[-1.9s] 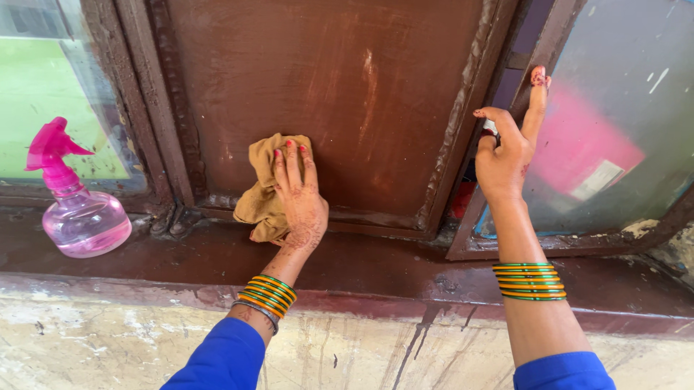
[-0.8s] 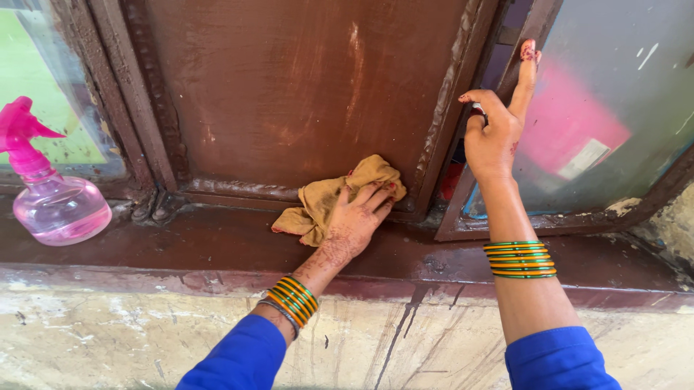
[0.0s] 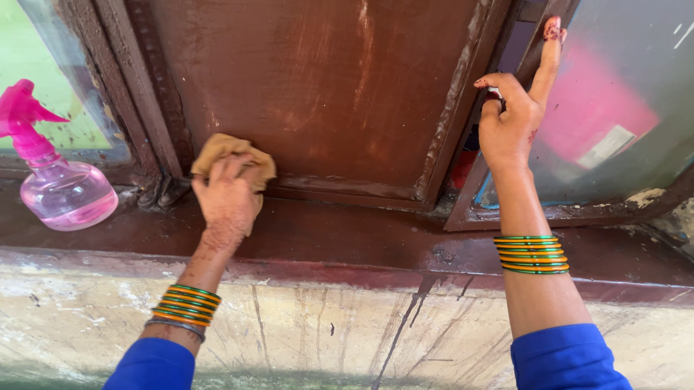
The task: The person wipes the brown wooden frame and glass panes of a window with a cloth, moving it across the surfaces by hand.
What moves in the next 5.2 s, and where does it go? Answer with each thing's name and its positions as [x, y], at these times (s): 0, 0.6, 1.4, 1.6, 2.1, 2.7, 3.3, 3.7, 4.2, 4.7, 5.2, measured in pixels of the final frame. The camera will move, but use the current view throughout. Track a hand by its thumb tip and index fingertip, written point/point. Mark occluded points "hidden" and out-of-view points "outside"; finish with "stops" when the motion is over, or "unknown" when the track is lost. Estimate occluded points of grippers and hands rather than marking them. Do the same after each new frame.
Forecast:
tan cleaning cloth: [233, 165] [243, 186] [366, 224] [362, 226] [277, 214] [221, 215] [321, 224] [351, 231] [272, 217] [376, 206] [475, 191]
brown-framed glass window shutter: [618, 87] [608, 81] [621, 83] [616, 85] [600, 89] [593, 90] [598, 87] [607, 89] [605, 88] [622, 82] [628, 74]
left hand: [248, 192]/[260, 174] [264, 200]/[263, 190] [423, 244]/[430, 240] [407, 243]/[409, 243] [312, 211]/[310, 213] [262, 205]/[266, 208] [383, 220]/[384, 222] [394, 239]/[399, 238] [302, 207]/[308, 213] [375, 183]/[386, 177] [479, 169]/[481, 163]
right hand: [496, 102]/[482, 92] [494, 102]/[479, 95] [497, 103]/[481, 93] [498, 105]/[479, 93] [499, 114]/[482, 97] [498, 116]/[480, 97] [499, 115]/[481, 97] [500, 115]/[481, 98] [494, 112]/[476, 99] [491, 144]/[483, 110] [476, 180]/[496, 151]

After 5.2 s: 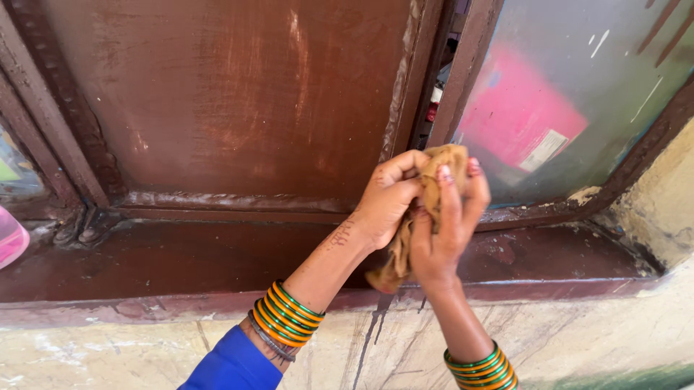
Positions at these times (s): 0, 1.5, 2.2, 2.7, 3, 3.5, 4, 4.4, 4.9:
tan cleaning cloth: [425, 206] [532, 107] [515, 100] [569, 107] [529, 102] [550, 96] [545, 110] [508, 100] [582, 113]
brown-framed glass window shutter: [558, 85] [582, 71] [585, 75] [591, 73] [600, 75] [605, 72] [595, 73] stops
left hand: [429, 182]/[429, 177] [468, 55]/outside [472, 56]/[457, 5] [472, 54]/[457, 4] [471, 55]/[452, 6] stops
right hand: [425, 195]/[442, 165] [513, 105]/[526, 63] [487, 97]/[490, 65] [571, 86]/[590, 51] [509, 72]/[522, 40] [536, 82]/[542, 47] [542, 84]/[556, 54] [481, 92]/[482, 58] [588, 89]/[605, 53]

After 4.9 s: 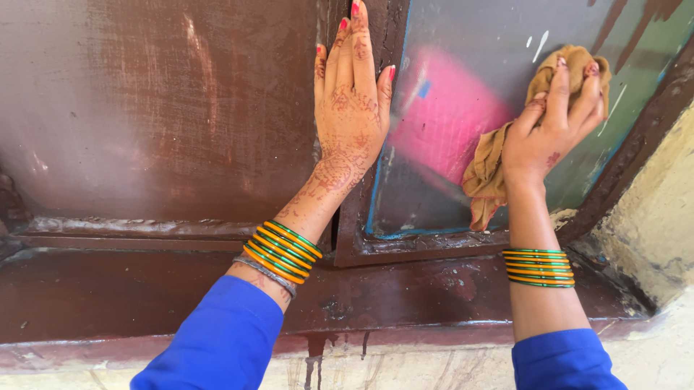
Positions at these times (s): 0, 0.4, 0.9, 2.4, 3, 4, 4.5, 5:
tan cleaning cloth: [537, 128] [476, 121] [532, 143] [479, 100] [498, 91] [541, 10] [589, 109] [485, 131]
brown-framed glass window shutter: [518, 82] [514, 79] [526, 77] [532, 96] [529, 88] [533, 80] stops
left hand: [391, 68]/[354, 11] [387, 69]/[351, 11] [388, 69]/[352, 7] [388, 78]/[352, 19] [380, 65]/outside [392, 17]/outside [391, 22]/outside [390, 23]/outside
right hand: [540, 102]/[554, 62] [458, 103]/[465, 63] [533, 116]/[547, 81] [447, 77]/[451, 34] [474, 76]/[478, 32] outside [609, 66]/[639, 26] [470, 108]/[483, 70]

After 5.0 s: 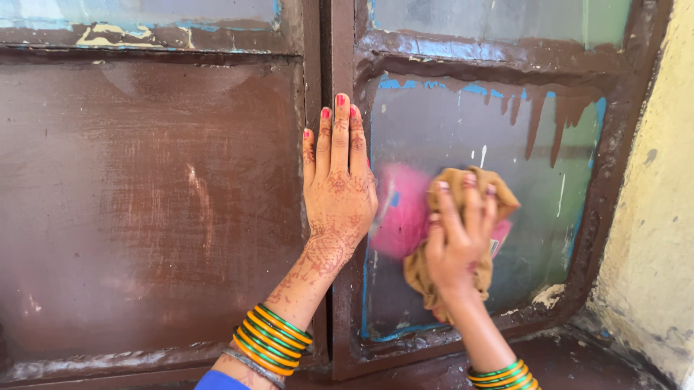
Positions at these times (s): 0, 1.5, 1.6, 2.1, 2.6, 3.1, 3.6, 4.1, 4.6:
tan cleaning cloth: [458, 233] [529, 165] [508, 165] [429, 155] [421, 219] [496, 157] [556, 171] [553, 238] [512, 268]
left hand: [362, 165]/[349, 107] [362, 166]/[351, 108] [363, 164]/[350, 109] [381, 164]/[345, 109] [377, 166]/[349, 116] [369, 176]/[354, 127] [363, 182]/[354, 131] [360, 180]/[351, 135] [357, 180]/[347, 136]
right hand: [440, 215]/[443, 186] [520, 132]/[531, 100] [494, 134]/[503, 100] [398, 152]/[392, 113] [389, 240]/[373, 219] [475, 152]/[465, 118] [552, 146]/[557, 119] [559, 211]/[571, 186] [518, 238]/[535, 215]

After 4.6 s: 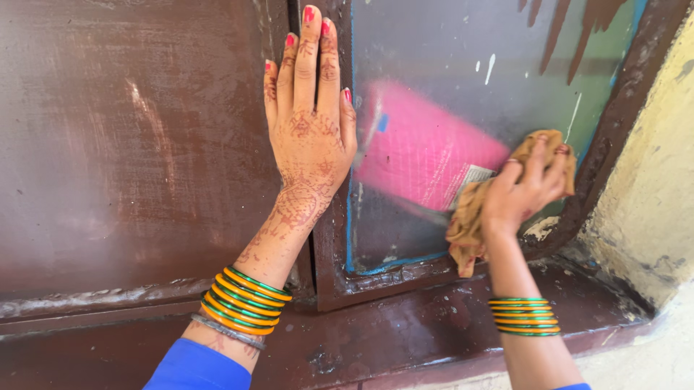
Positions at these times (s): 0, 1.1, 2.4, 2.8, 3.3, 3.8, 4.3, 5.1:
tan cleaning cloth: [507, 197] [406, 206] [483, 236] [439, 242] [445, 243] [495, 238] [476, 249] [436, 260]
brown-framed glass window shutter: [480, 110] [473, 109] [466, 111] [465, 105] [471, 107] [476, 104] [468, 109] [465, 100]
left hand: [340, 94]/[326, 29] [321, 125]/[319, 69] [328, 131]/[295, 88] [332, 152]/[288, 108] [332, 160]/[291, 118] [333, 164]/[295, 125] [330, 169]/[291, 130] [326, 185]/[291, 146]
right hand: [520, 165]/[543, 140] [383, 209]/[371, 180] [491, 211]/[518, 193] [428, 226]/[457, 195] [434, 232]/[443, 197] [504, 217]/[531, 185] [477, 226]/[511, 197] [427, 262]/[445, 222]

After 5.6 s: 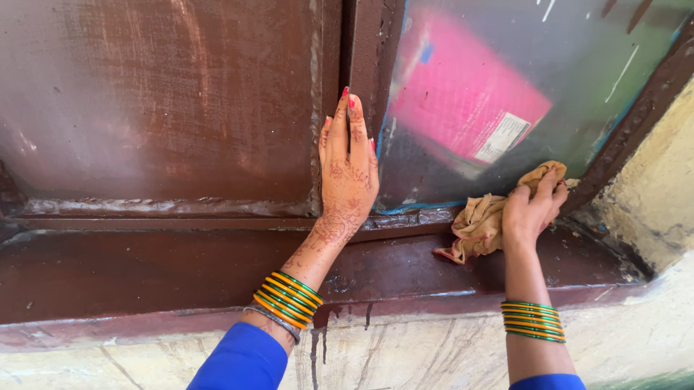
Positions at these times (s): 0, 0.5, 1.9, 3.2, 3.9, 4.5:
tan cleaning cloth: [501, 211] [480, 195] [511, 207] [475, 155] [508, 161] [444, 146]
left hand: [369, 140]/[352, 95] [366, 138]/[351, 96] [367, 142]/[352, 101] [360, 151]/[347, 106] [359, 147]/[348, 103] [385, 79]/[371, 18]
right hand: [520, 187]/[550, 170] [479, 175]/[503, 141] [528, 185]/[561, 157] [457, 151]/[455, 107] [508, 138]/[527, 95] [417, 148]/[416, 98]

